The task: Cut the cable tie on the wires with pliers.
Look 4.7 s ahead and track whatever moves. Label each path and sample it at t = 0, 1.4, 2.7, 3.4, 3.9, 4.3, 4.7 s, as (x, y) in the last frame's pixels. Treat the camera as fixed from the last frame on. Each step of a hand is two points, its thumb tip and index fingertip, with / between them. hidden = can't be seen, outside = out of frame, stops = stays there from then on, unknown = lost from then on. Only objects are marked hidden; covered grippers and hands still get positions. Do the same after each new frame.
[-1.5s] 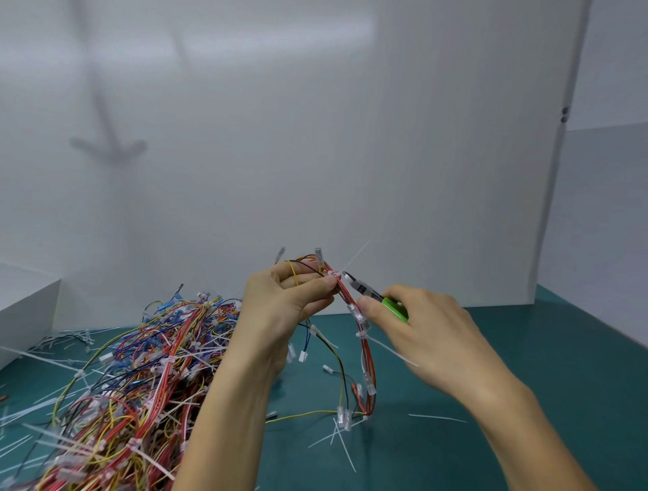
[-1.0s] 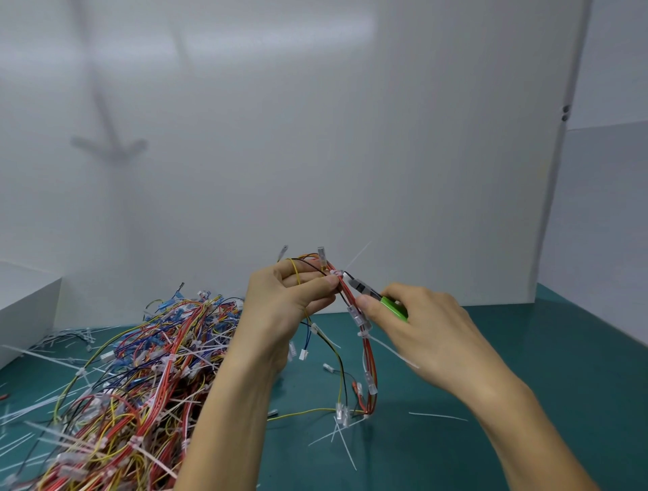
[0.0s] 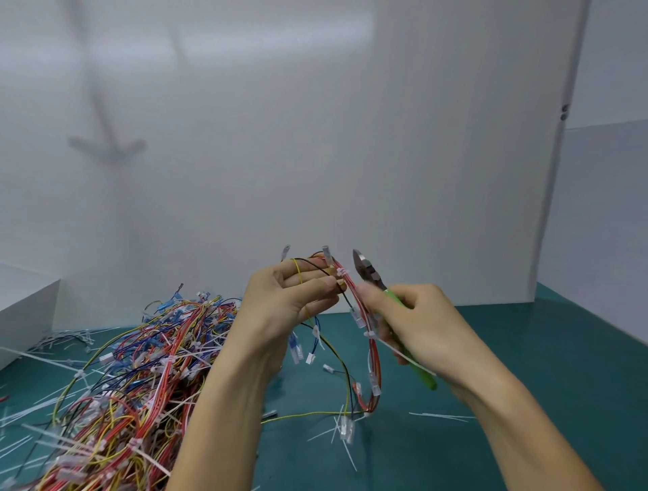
green-handled cutting pliers: (391, 298) (380, 305) (386, 317) (388, 320) (390, 313) (414, 287) (417, 285)
multicolored wire harness: (350, 286) (350, 303) (338, 302) (339, 303) (349, 312) (377, 292) (388, 304)
left hand: (334, 283)/(331, 269) (327, 279)/(332, 294) (330, 286)/(326, 290) (332, 291)/(326, 292) (325, 280)/(329, 288) (360, 304)/(342, 303) (405, 346)/(396, 350)
right hand: (355, 281)/(371, 328) (344, 310)/(350, 321) (369, 309)/(392, 324) (359, 311)/(395, 333) (358, 320)/(381, 346) (375, 281)/(375, 307) (375, 275)/(373, 299)

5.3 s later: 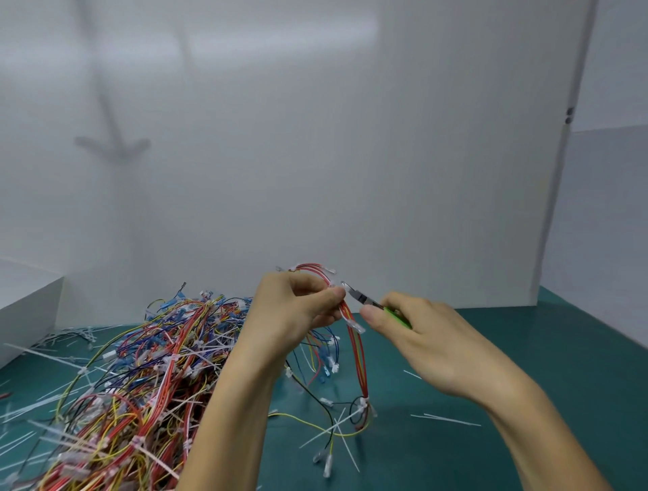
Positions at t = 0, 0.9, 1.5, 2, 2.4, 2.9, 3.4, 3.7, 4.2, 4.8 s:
green-handled cutting pliers: (395, 315) (397, 315) (374, 303) (398, 299) (443, 269) (438, 276) (414, 299) (412, 302) (410, 301) (406, 293)
multicolored wire harness: (340, 299) (341, 299) (342, 292) (346, 269) (368, 236) (363, 232) (313, 239) (312, 239) (312, 239) (332, 246)
left hand: (341, 291)/(340, 305) (345, 294)/(339, 302) (343, 295)/(341, 297) (336, 266)/(340, 268) (390, 333)/(409, 340) (376, 286)/(390, 302) (352, 278)/(361, 288) (351, 277)/(358, 286) (352, 276)/(358, 283) (373, 318)/(385, 323)
right hand: (363, 303)/(389, 331) (365, 305)/(401, 330) (366, 298)/(379, 346) (361, 309)/(376, 324) (406, 263)/(400, 277) (402, 261)/(398, 291) (383, 289)/(417, 313) (379, 295)/(414, 316) (376, 296)/(418, 317) (364, 286)/(385, 320)

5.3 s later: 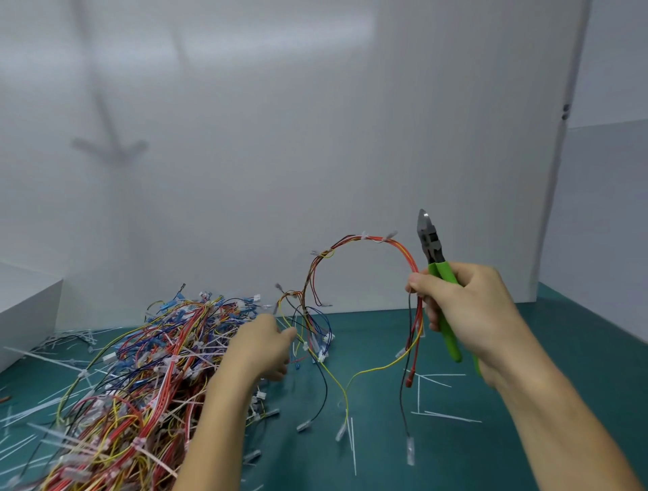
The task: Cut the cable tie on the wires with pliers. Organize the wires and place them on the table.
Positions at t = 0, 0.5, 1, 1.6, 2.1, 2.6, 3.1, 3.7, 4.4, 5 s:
green-handled cutting pliers: (440, 272) (425, 287) (407, 328) (438, 381) (444, 392) stops
multicolored wire harness: (349, 239) (339, 237) (301, 340) (317, 303) (397, 290) (433, 280) (373, 288) (392, 291) (415, 280) (411, 281)
left hand: (290, 329)/(283, 354) (297, 301)/(309, 296) (295, 286)/(302, 283) (321, 251)/(350, 261) (379, 316)/(415, 299) (342, 248)/(369, 263) (349, 242)/(338, 220) (353, 233)/(347, 222) (345, 294)/(350, 309) (368, 306)/(358, 334)
right hand: (408, 278)/(415, 297) (396, 292)/(410, 309) (375, 288)/(375, 332) (408, 370)/(435, 371) (429, 241)/(379, 269) (433, 259)/(401, 258) (363, 320)/(357, 325) (376, 269)/(375, 277) (421, 231)/(412, 238) (422, 234)/(415, 235)

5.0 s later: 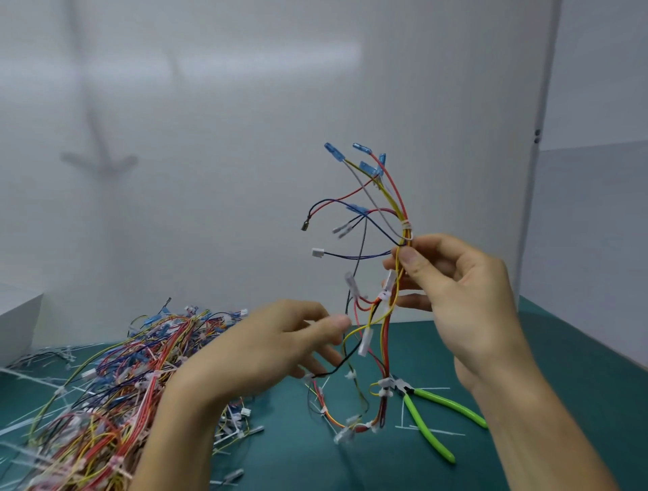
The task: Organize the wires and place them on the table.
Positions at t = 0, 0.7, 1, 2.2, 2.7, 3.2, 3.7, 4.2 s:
multicolored wire harness: (391, 294) (403, 285) (403, 282) (410, 283) (334, 288) (331, 283) (391, 272) (414, 270)
left hand: (350, 318)/(341, 346) (340, 312)/(341, 321) (296, 279)/(302, 282) (332, 261)/(338, 274) (337, 249)/(342, 240) (320, 239)/(330, 225) (327, 257)/(327, 256) (346, 315)/(352, 325)
right hand: (402, 248)/(394, 250) (418, 246)/(407, 246) (417, 248)/(406, 250) (418, 244)/(401, 237) (347, 275)/(336, 261) (318, 293)/(310, 284) (376, 258)/(372, 253) (410, 243)/(393, 237)

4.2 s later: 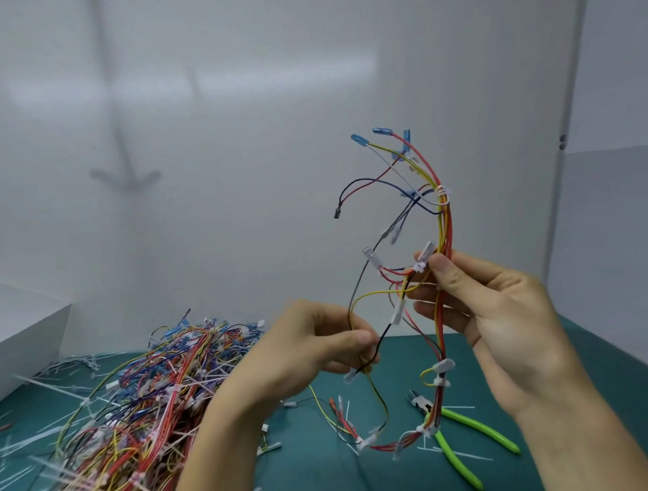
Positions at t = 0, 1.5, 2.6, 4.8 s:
multicolored wire harness: (437, 289) (340, 290) (432, 309) hidden
left hand: (366, 334)/(373, 344) (326, 273)/(318, 258) (340, 342)/(348, 355) unknown
right hand: (434, 262)/(415, 255) (364, 328)/(351, 322) (456, 260)/(442, 251) (387, 272)/(380, 275)

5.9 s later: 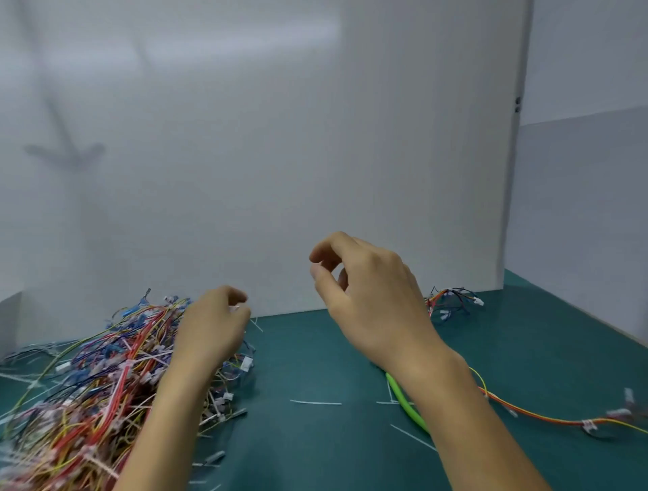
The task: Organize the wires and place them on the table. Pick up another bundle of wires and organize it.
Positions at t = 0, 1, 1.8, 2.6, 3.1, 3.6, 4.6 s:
multicolored wire harness: hidden (147, 316) (305, 344) (325, 329) (356, 313) (354, 314) (366, 308)
left hand: (239, 307)/(243, 299) (157, 315)/(146, 314) (328, 293)/(339, 283) (311, 323)/(319, 280) (165, 352)/(165, 344) (170, 263)/(177, 269) (225, 242)/(245, 248)
right hand: (314, 263)/(311, 263) (309, 281)/(315, 288) (316, 244)/(307, 280) (322, 265)/(313, 280) (377, 238)/(367, 246) (377, 236)/(370, 237) (394, 224)/(391, 227)

